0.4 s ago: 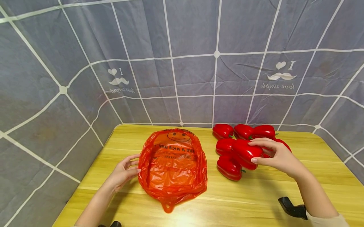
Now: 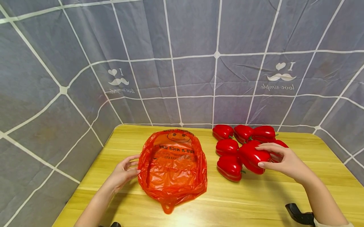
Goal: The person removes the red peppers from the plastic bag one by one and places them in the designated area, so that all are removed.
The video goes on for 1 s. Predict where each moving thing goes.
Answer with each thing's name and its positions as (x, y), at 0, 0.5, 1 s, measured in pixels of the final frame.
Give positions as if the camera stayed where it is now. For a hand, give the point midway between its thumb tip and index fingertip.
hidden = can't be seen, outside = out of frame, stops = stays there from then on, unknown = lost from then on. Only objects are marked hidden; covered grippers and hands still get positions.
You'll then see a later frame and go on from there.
red bell pepper: (254, 157) (260, 164) (260, 168)
right hand: (257, 156) (262, 162) (262, 166)

